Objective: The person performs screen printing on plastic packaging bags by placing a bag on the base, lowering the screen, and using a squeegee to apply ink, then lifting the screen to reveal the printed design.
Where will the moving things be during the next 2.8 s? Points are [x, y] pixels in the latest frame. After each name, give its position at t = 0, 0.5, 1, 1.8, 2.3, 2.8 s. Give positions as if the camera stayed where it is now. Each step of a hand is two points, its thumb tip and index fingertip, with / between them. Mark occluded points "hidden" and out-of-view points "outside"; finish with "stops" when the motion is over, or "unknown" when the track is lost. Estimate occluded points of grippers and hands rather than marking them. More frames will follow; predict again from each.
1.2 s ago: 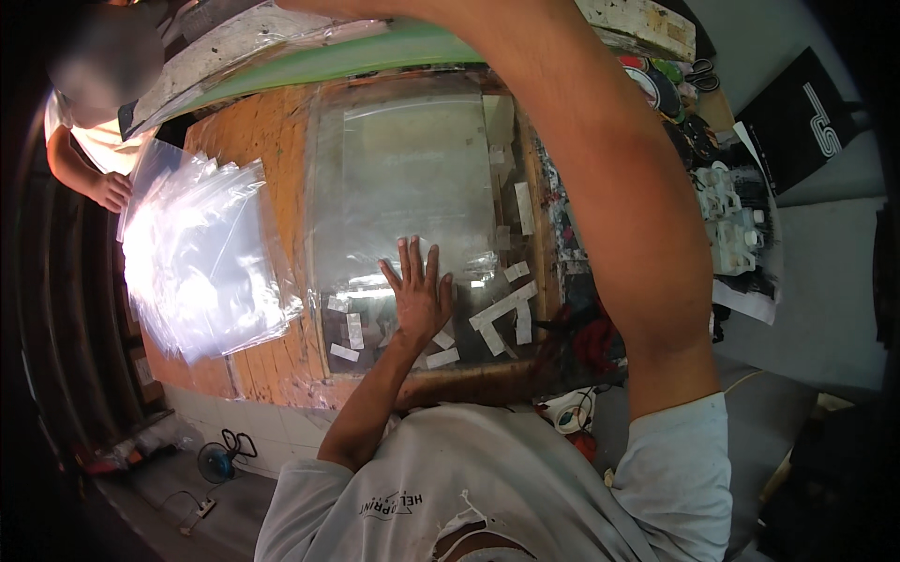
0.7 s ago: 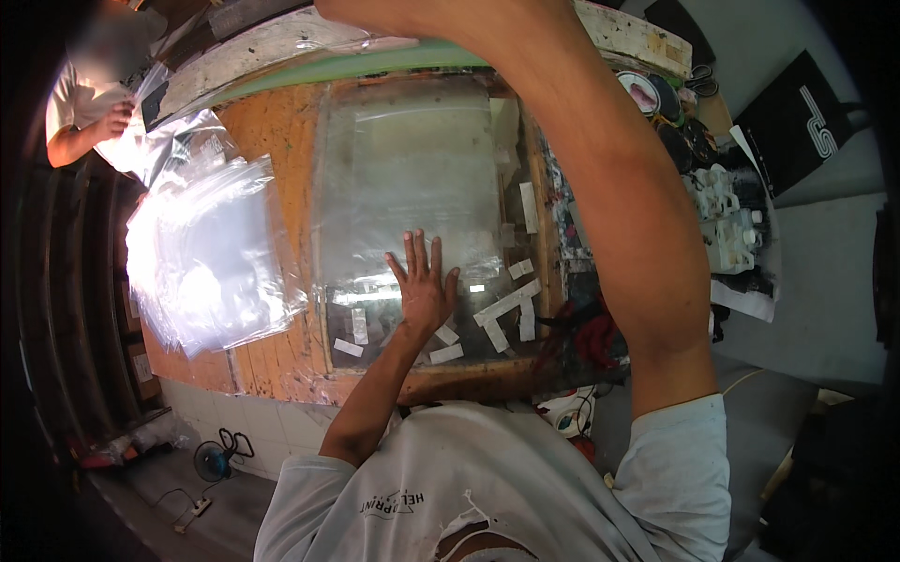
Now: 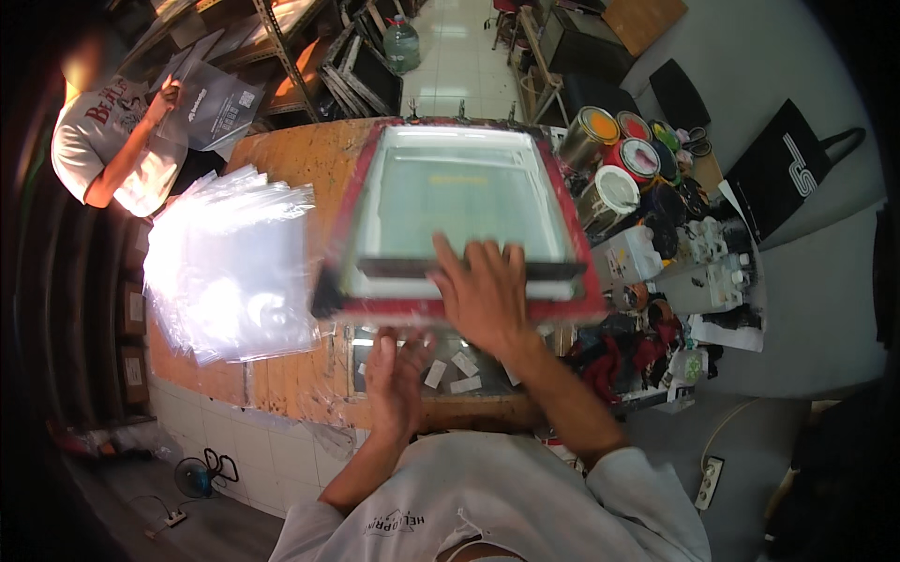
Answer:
red-framed printing screen: [457, 218] [454, 236] [458, 238] [447, 230] [423, 167] [375, 96]
dark squeegee: [471, 270] [460, 311] [461, 189] [460, 280] [460, 152] [415, 45]
left hand: [396, 340]/[395, 313] [406, 339]/[416, 340] [408, 346]/[415, 348] [414, 340]/[408, 345] [390, 218]/[384, 193] [403, 166]/[397, 162]
right hand: [440, 272]/[439, 232] [456, 314]/[436, 285] [456, 188]/[437, 165] [463, 286]/[430, 255] [418, 156]/[441, 112] [413, 36]/[443, 30]

